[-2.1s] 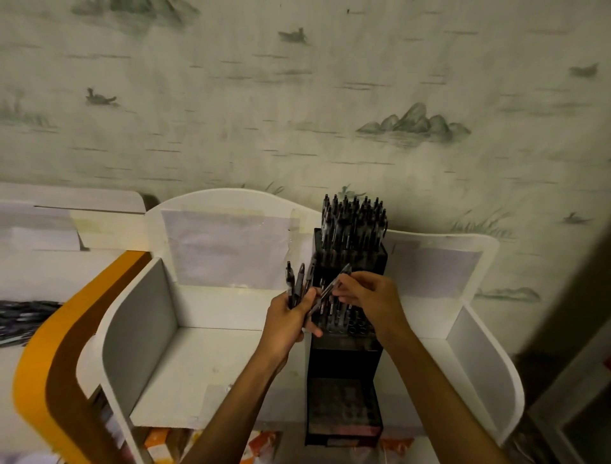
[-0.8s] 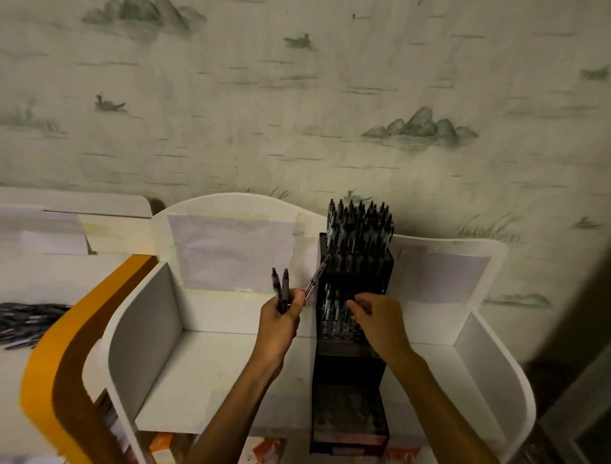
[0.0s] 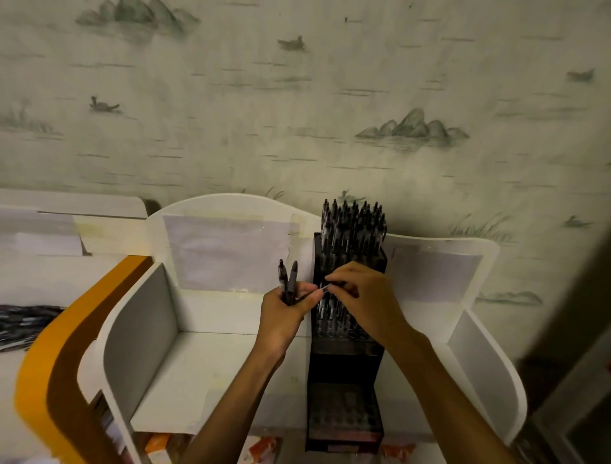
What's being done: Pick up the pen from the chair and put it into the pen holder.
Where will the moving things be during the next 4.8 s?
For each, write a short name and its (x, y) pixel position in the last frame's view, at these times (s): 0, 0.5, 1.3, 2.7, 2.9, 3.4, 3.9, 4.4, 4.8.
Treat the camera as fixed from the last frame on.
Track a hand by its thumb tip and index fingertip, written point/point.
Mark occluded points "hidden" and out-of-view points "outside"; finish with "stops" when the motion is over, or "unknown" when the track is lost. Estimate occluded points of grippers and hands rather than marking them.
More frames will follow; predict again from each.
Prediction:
black gel pen: (320, 289) (337, 282) (357, 293) hidden hidden hidden hidden hidden hidden
black gel pen: (293, 279) (289, 281) (287, 288) (323, 296) (325, 301) (346, 280) (381, 277) (373, 297) (372, 301)
black gel pen: (284, 278) (279, 279) (279, 287) (312, 299) (315, 306) (316, 315) (304, 297) (305, 292) (307, 292)
left hand: (318, 289)/(316, 286) (307, 285)/(304, 285) (294, 307)/(293, 308) (323, 311)/(322, 320) (328, 317)/(327, 323) (318, 320)/(318, 329) (295, 306)/(303, 314) (296, 301)/(304, 312) (296, 303)/(304, 309)
right hand: (329, 288)/(326, 277) (347, 289)/(345, 285) (354, 299)/(355, 294) (337, 284)/(338, 273) (326, 292)/(328, 287) (374, 261)/(368, 262) (388, 267)/(386, 265) (372, 282)/(373, 277) (374, 284)/(375, 283)

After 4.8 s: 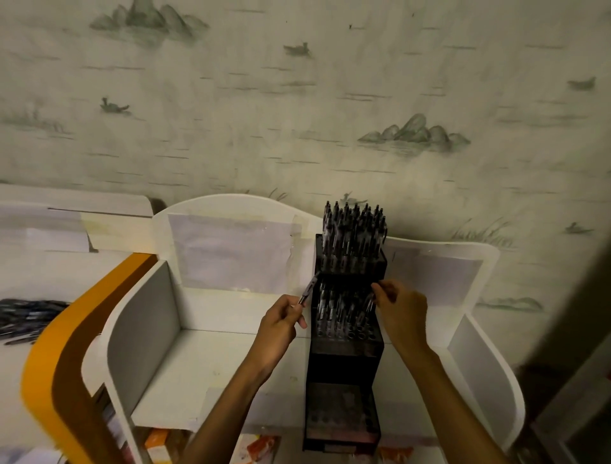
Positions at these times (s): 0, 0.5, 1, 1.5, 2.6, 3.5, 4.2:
black gel pen: (307, 292) (314, 297) (315, 304) (345, 284) (376, 299) hidden hidden
left hand: (297, 302)/(304, 309) (308, 306)/(307, 312) (319, 306)/(318, 298) (306, 296)/(308, 294) (306, 312)/(308, 305) (290, 329)/(290, 315) (27, 398)/(55, 368)
right hand: (373, 285)/(375, 285) (364, 300)/(367, 296) (334, 300)/(332, 289) (354, 298)/(352, 292) (373, 305)/(373, 305) (340, 333)/(338, 328) (90, 378)/(94, 360)

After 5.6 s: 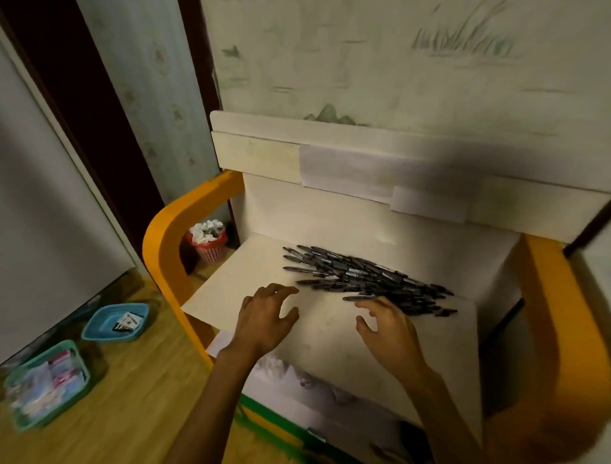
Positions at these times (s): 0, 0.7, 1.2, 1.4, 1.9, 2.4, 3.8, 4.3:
bunch of black pens: hidden hidden hidden (299, 264) (303, 258) (301, 249) (314, 258) (292, 238)
left hand: (298, 307)/(297, 288) (296, 272)/(300, 264) (297, 269)/(301, 263) (300, 273)/(302, 260) (300, 261)/(298, 260) (311, 258)/(304, 259) (314, 271)/(325, 259) (304, 246)/(302, 250)
right hand: (357, 317)/(354, 300) (352, 288)/(353, 277) (362, 288)/(360, 279) (360, 286)/(358, 276) (363, 287)/(360, 278) (366, 285)/(364, 277) (374, 288)/(369, 279) (359, 273)/(358, 267)

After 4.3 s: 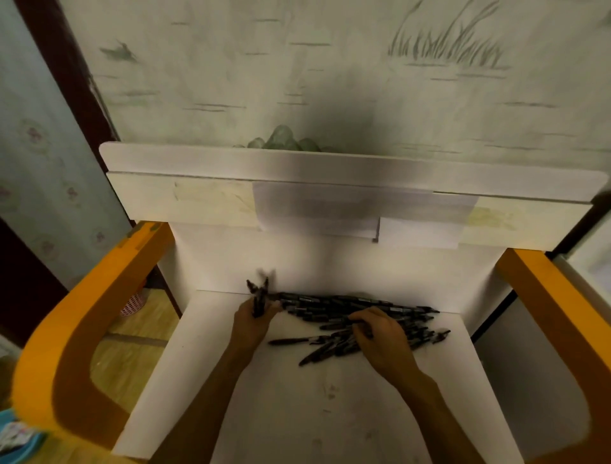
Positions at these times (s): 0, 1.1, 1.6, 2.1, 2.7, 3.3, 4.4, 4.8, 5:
bunch of black pens: (259, 297) (249, 311) (349, 299) outside outside outside outside outside outside
left hand: (277, 302)/(275, 309) (277, 323)/(262, 333) (365, 321)/(354, 325) outside outside outside outside outside outside
right hand: (354, 324)/(349, 315) (355, 334)/(354, 323) (445, 355)/(442, 341) outside outside outside outside outside outside

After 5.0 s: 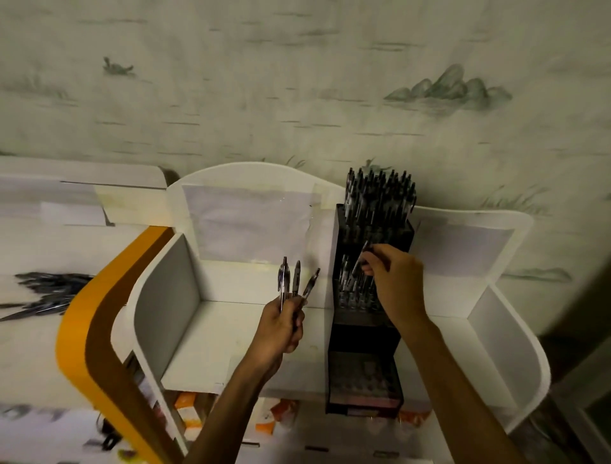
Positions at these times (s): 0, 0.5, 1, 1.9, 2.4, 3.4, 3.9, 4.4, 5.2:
bunch of black pens: (289, 284) (283, 281) (289, 275) (300, 280) (297, 278) (300, 282) (307, 282) stops
black gel pen: (358, 262) (351, 270) (348, 287) hidden hidden hidden hidden hidden hidden
black gel pen: (310, 285) (310, 278) (317, 271) (358, 280) (368, 269) (360, 287) hidden hidden hidden
black gel pen: (296, 279) (290, 276) (298, 269) (308, 274) (307, 271) (316, 271) (341, 282) (334, 302) (374, 269)
left hand: (296, 297)/(305, 308) (299, 290)/(303, 309) (306, 284)/(312, 303) (309, 287)/(321, 293) (305, 287)/(319, 294) (312, 290)/(323, 297) (333, 292)/(335, 299) (341, 304)/(339, 297) (316, 292)/(324, 300)
right hand: (367, 251)/(364, 250) (352, 257)/(351, 262) (346, 278)/(349, 289) (374, 257)/(371, 258) (373, 253)/(375, 250) (361, 277)/(361, 277) (350, 277)/(350, 264) (346, 296)/(339, 284) (373, 276)/(373, 272)

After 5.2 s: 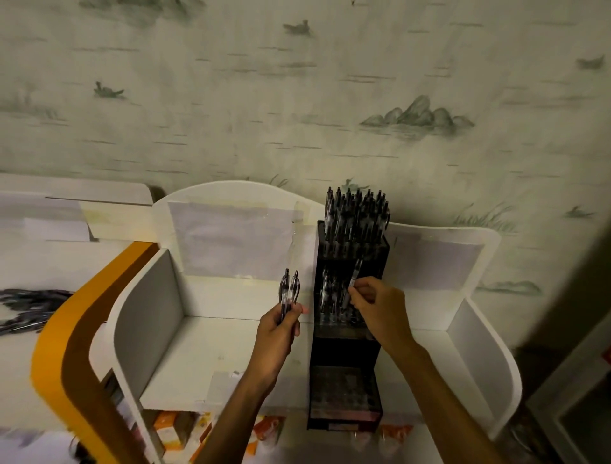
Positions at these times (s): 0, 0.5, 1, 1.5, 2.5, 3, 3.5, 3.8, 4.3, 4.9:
black gel pen: (352, 283) (349, 287) (345, 297) (344, 303) hidden hidden hidden hidden hidden hidden
black gel pen: (295, 289) (292, 288) (297, 286) (296, 288) (340, 290) (367, 279) (361, 288) (358, 301) (359, 302) hidden
black gel pen: hidden hidden hidden hidden (310, 298) (303, 285) (306, 284) (309, 284) (320, 286) (347, 293)
left hand: (296, 305)/(304, 314) (293, 304)/(305, 309) (297, 302)/(307, 308) (300, 305)/(307, 310) (315, 303)/(328, 313) (302, 299)/(313, 307) (304, 298)/(315, 306) (305, 298)/(317, 305) (314, 301)/(320, 304) (343, 301)/(347, 303)
right hand: (351, 290)/(351, 286) (346, 294)/(347, 292) (344, 302)/(345, 301) (345, 304)/(348, 310) (353, 278)/(349, 278) (372, 265)/(371, 262) (363, 278)/(362, 272) (356, 290)/(357, 293) (363, 290)/(363, 303) (358, 286)/(352, 284)

